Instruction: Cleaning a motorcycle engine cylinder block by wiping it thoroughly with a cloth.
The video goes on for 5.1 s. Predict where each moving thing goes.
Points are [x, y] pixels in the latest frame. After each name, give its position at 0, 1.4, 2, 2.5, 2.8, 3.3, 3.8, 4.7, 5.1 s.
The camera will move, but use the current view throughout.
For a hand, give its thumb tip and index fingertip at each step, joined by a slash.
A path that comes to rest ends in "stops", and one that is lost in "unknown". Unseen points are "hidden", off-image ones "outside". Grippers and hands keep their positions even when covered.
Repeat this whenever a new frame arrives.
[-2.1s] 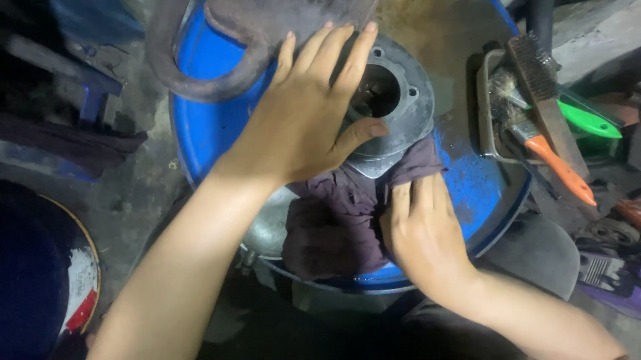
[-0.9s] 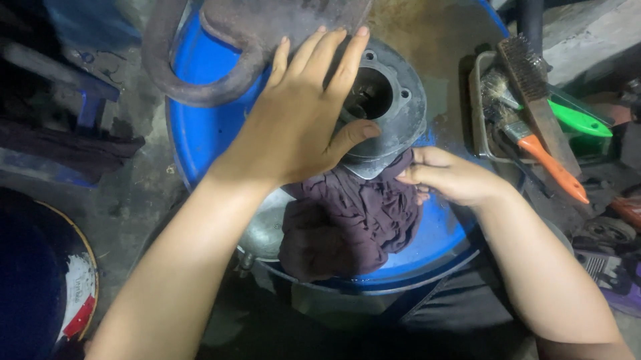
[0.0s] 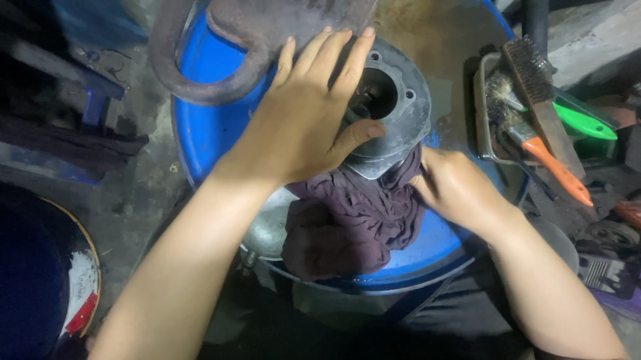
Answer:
right hand: [400, 176]/[413, 171] [415, 185]/[401, 186] [403, 179]/[403, 189] [402, 192]/[386, 167] [392, 179]/[397, 178] [392, 180]/[410, 175] [391, 183]/[423, 176] [408, 166]/[426, 177] [400, 165]/[417, 182]

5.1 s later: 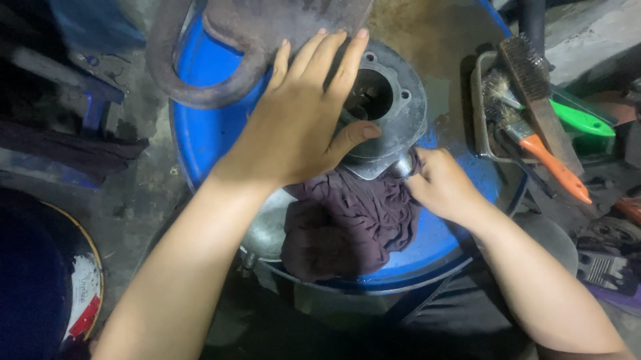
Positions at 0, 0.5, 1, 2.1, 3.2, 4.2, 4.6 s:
right hand: [398, 165]/[415, 182] [429, 190]/[438, 184] [398, 218]/[403, 213] [388, 184]/[397, 166] [396, 182]/[418, 151] [390, 179]/[394, 164] [420, 177]/[420, 160]

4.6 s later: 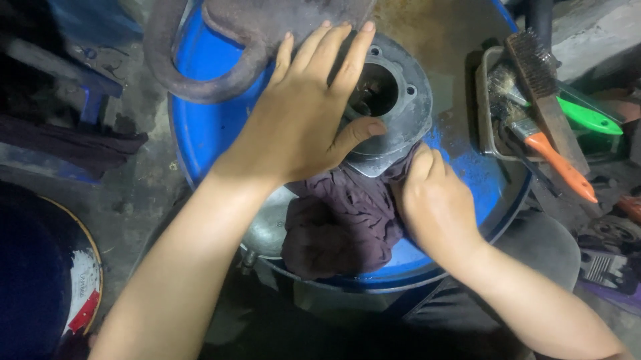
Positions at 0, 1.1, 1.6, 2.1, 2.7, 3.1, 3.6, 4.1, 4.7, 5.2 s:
right hand: [424, 173]/[424, 156] [395, 170]/[400, 172] [404, 164]/[411, 179] [420, 175]/[428, 159] [400, 194]/[421, 156] [396, 175]/[424, 145] [406, 162]/[420, 174] [386, 170]/[424, 169] [385, 181]/[398, 192] [400, 175]/[410, 182]

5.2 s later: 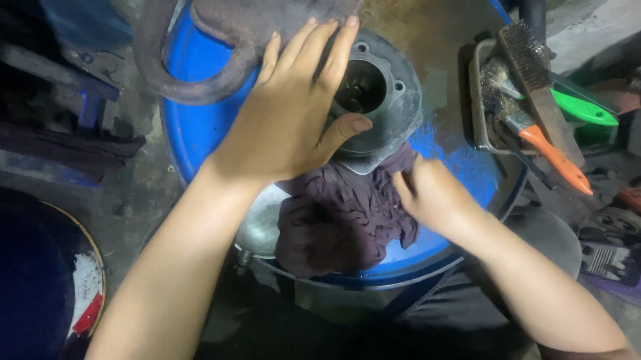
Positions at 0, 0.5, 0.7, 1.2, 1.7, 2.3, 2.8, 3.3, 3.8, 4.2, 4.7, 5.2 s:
right hand: [394, 172]/[404, 179] [406, 226]/[421, 233] [423, 224]/[423, 238] [395, 170]/[402, 179] [390, 165]/[404, 180] [388, 159]/[408, 181] [395, 153]/[415, 171] [408, 196]/[411, 172] [386, 202]/[386, 202] [392, 211]/[382, 194] [374, 206]/[378, 198] [375, 212]/[371, 200]

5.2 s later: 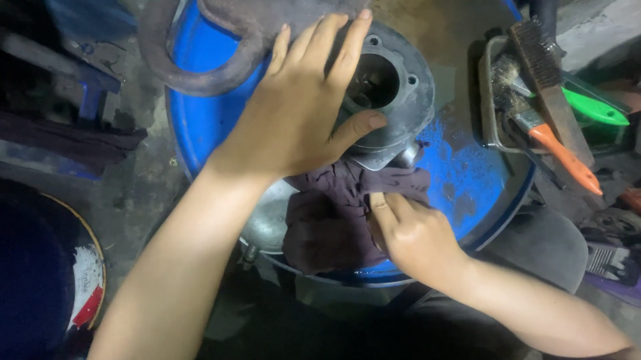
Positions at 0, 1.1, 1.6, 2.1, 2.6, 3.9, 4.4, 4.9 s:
right hand: [380, 208]/[376, 196] [377, 201]/[380, 194] [371, 206]/[380, 186] [373, 201]/[375, 184] [371, 212]/[363, 198] [427, 154]/[420, 142] [409, 138]/[425, 137] [446, 130]/[467, 136]

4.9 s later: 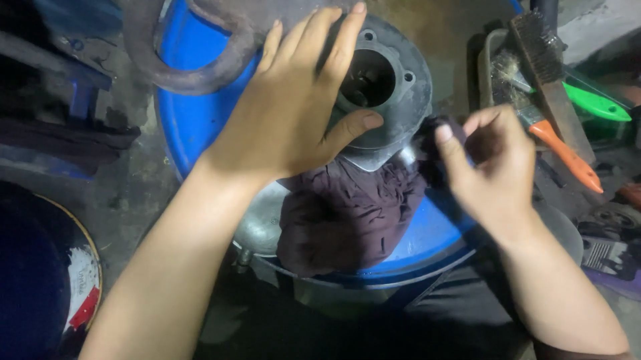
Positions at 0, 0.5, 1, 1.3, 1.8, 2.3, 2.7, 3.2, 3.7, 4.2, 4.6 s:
right hand: [445, 129]/[467, 136] [426, 173]/[402, 174] [398, 171]/[431, 142] [392, 165]/[416, 149] [393, 171]/[383, 163] [391, 174]/[417, 144] [467, 123]/[467, 101] [415, 169]/[436, 175] [390, 180]/[401, 165] [403, 170]/[389, 163] [400, 176]/[415, 173]

